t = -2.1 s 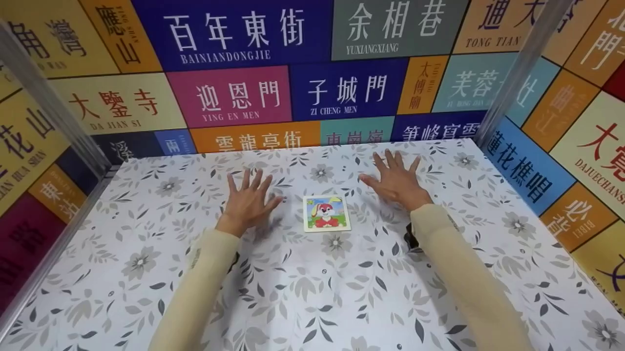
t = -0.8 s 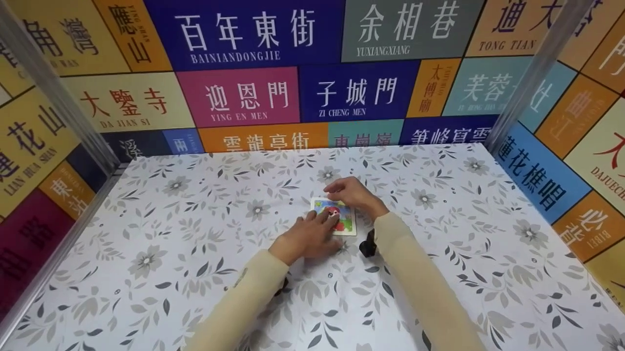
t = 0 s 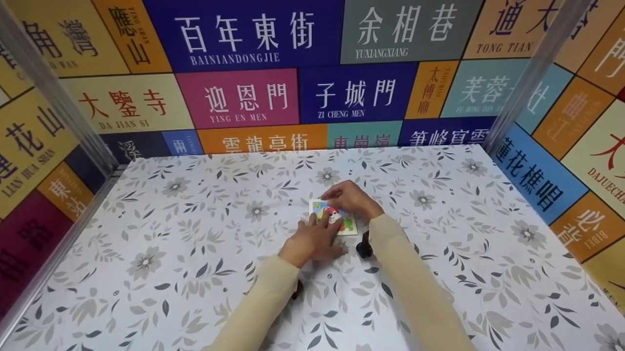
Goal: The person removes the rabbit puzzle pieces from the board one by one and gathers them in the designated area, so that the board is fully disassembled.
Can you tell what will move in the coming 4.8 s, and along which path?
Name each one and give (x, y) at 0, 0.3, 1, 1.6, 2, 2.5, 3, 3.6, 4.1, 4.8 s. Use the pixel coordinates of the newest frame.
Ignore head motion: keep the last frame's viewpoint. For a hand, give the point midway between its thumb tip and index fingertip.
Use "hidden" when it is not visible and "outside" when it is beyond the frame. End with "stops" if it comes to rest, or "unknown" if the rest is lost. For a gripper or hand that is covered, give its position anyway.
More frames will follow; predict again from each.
blue and green corner puzzle piece: (319, 207) (319, 207) (319, 207) (319, 207) (319, 207) (319, 207) (319, 207) (318, 206) (319, 204) (359, 195)
right hand: (332, 196) (333, 198) (333, 198) (332, 197) (333, 198) (329, 197) (327, 197) (326, 198) (328, 196) (369, 185)

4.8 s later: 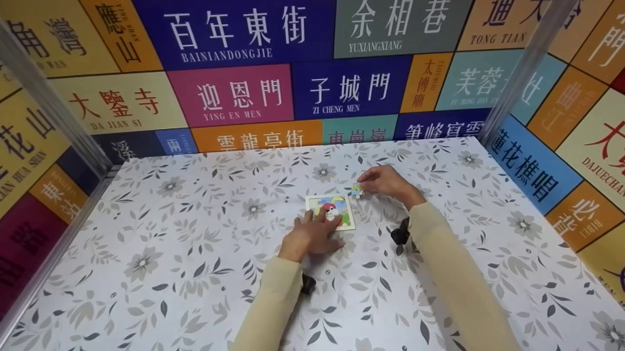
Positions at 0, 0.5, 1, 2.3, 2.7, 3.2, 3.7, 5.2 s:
right hand: (366, 180) (373, 187) (374, 187) (337, 185) (328, 195) (330, 195) (339, 187) (365, 187)

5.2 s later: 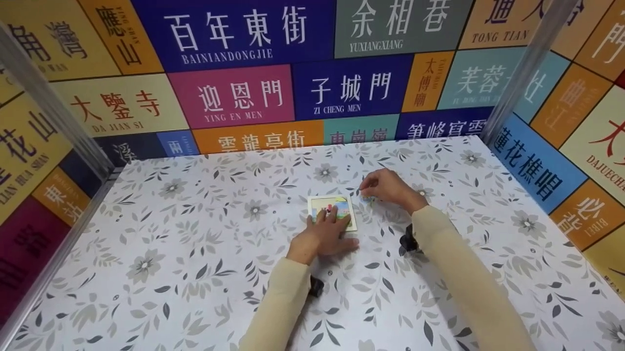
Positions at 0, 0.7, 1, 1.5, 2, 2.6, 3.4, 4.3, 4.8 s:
blue and yellow corner puzzle piece: (343, 204) (343, 204) (343, 204) (342, 206) (340, 203) (373, 186) (408, 194) stops
right hand: (367, 188) (345, 200) (345, 201) (347, 199) (348, 193) (382, 180) (415, 186) (411, 186) (376, 179)

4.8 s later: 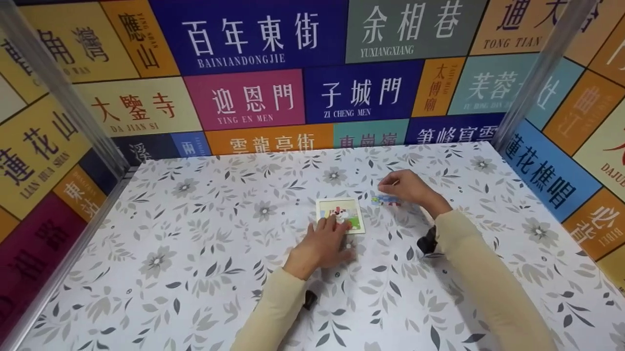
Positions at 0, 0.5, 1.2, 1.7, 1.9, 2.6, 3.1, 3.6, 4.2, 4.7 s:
pale yellow and green edge puzzle piece: (326, 214) (326, 214) (326, 214) (326, 214) (326, 214) (326, 214) (329, 214) (327, 212) (362, 202) (382, 213)
right hand: (385, 183) (345, 192) (336, 206) (336, 206) (336, 204) (337, 205) (337, 204) (337, 200) (370, 194) (390, 205)

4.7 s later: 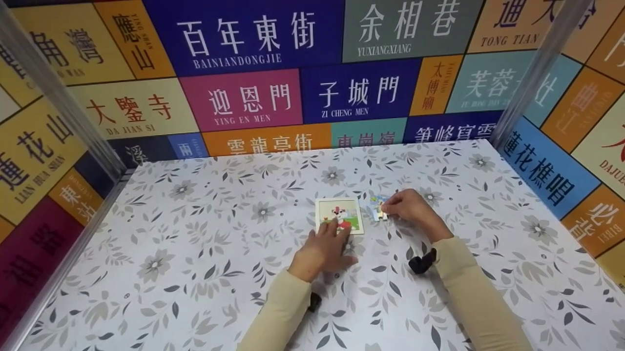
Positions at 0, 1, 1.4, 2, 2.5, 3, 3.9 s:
right hand: (389, 205) (357, 201) (347, 202) stops

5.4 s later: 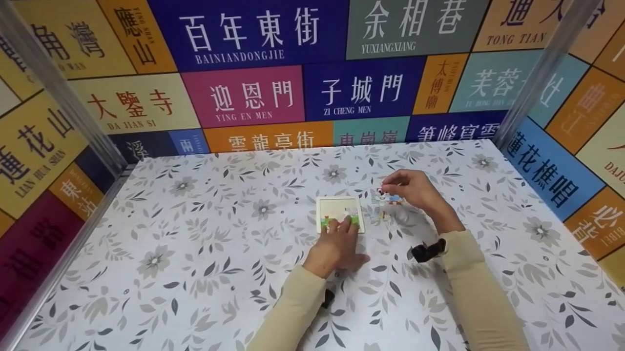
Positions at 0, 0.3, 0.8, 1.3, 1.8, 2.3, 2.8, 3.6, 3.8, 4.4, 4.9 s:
rabbit face puzzle piece: (384, 195) (401, 212) stops
light blue and green edge puzzle piece: (353, 213) (353, 213) (353, 213) (353, 213) (353, 213) (351, 213) (352, 211) (399, 199) (413, 202) (424, 216) hidden
right hand: (388, 183) (404, 196) (404, 202) (390, 188) (364, 202) (360, 206) (360, 203) (403, 186) (418, 192) (430, 208) (394, 190)

